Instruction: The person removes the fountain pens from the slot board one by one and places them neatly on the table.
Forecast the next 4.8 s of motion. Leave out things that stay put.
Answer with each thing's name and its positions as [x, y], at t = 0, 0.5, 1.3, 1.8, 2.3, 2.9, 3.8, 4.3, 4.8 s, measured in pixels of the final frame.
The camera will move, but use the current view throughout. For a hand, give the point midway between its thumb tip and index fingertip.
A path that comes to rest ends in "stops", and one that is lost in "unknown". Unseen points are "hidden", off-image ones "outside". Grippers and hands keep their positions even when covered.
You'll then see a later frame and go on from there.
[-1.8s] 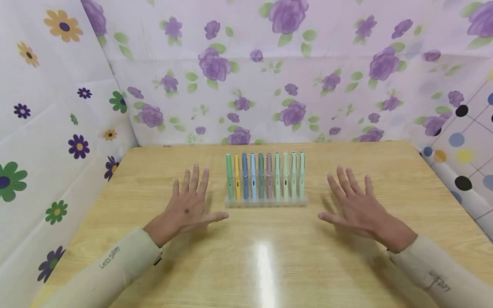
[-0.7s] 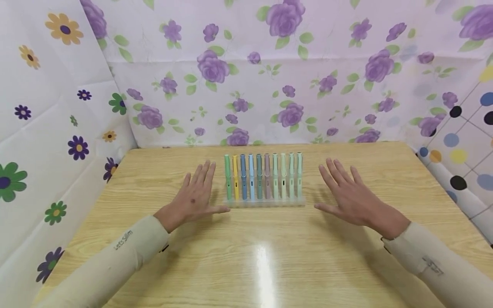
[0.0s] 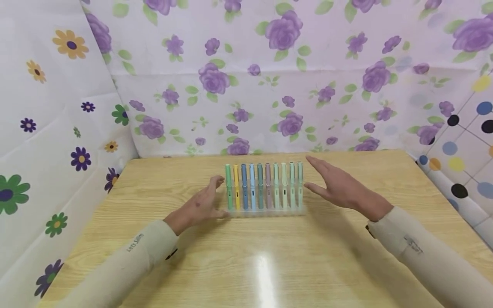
mint green fountain pen: [300, 185] [300, 185] [303, 182] [314, 184] [324, 190] [332, 197] [325, 204] stops
right hand: [302, 171] [296, 166] [301, 163] [309, 161] [316, 167] [321, 173] [316, 184] [313, 184] [313, 174]

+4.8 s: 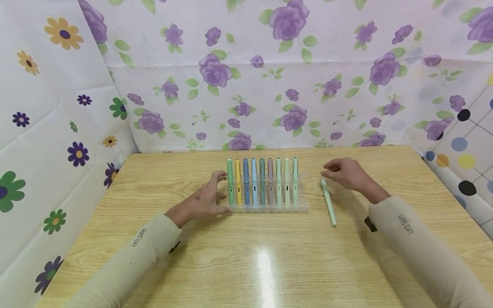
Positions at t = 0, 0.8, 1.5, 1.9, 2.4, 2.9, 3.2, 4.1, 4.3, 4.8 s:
mint green fountain pen: [295, 181] [295, 181] [297, 181] [302, 178] [318, 172] [327, 184] [336, 191] [335, 202] stops
right hand: [317, 170] [294, 160] [294, 161] [301, 155] [312, 152] [317, 160] [324, 167] [323, 180] stops

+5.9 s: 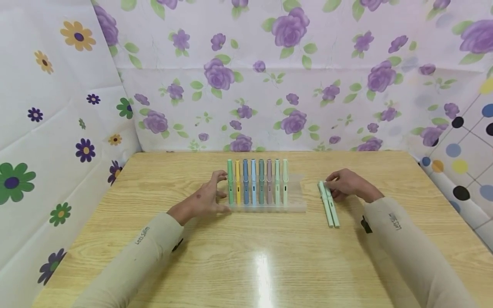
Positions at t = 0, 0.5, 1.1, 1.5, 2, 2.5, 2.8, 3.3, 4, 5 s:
pale cream-green fountain pen: [285, 181] [285, 181] [285, 181] [285, 181] [286, 182] [298, 178] [307, 183] [322, 183] [338, 195] [338, 202]
right hand: [320, 182] [321, 181] [297, 158] [282, 162] [281, 166] [292, 157] [299, 160] [313, 161] [327, 173] [328, 183]

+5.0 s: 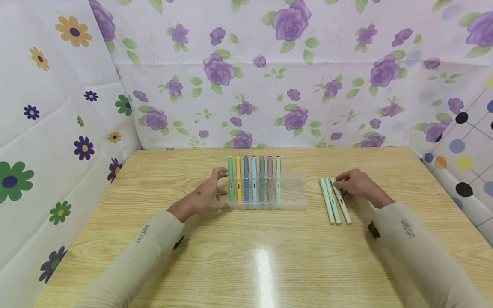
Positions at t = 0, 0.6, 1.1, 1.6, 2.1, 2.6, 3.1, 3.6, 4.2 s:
light green fountain pen: [278, 179] [278, 179] [278, 179] [278, 179] [278, 179] [278, 179] [282, 176] [304, 174] [324, 175]
right hand: [329, 180] [328, 181] [325, 168] [298, 158] [280, 158] [275, 160] [279, 155] [295, 150] [313, 151]

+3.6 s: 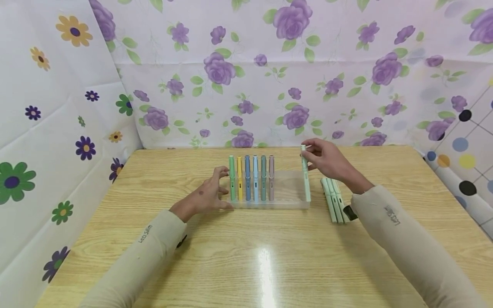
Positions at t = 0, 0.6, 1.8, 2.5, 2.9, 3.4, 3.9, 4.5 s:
light green fountain pen: [306, 173] [325, 174] [349, 189] [351, 200] [347, 200] stops
right hand: [297, 149] [315, 150] [336, 166] [337, 179] [334, 179] [335, 176] [329, 164] [306, 155]

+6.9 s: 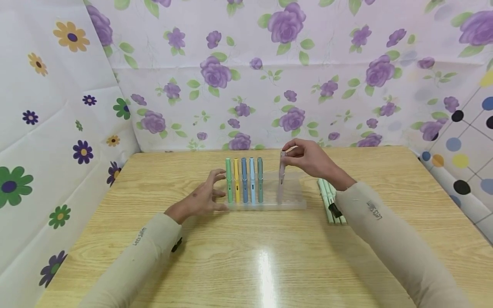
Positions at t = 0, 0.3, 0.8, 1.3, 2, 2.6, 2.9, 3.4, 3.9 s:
mauve fountain pen: [281, 177] [299, 179] [322, 181] [338, 180] [353, 188] [351, 199] [350, 201] stops
right hand: [278, 156] [294, 157] [320, 156] [333, 157] [339, 163] [338, 174] [336, 178] stops

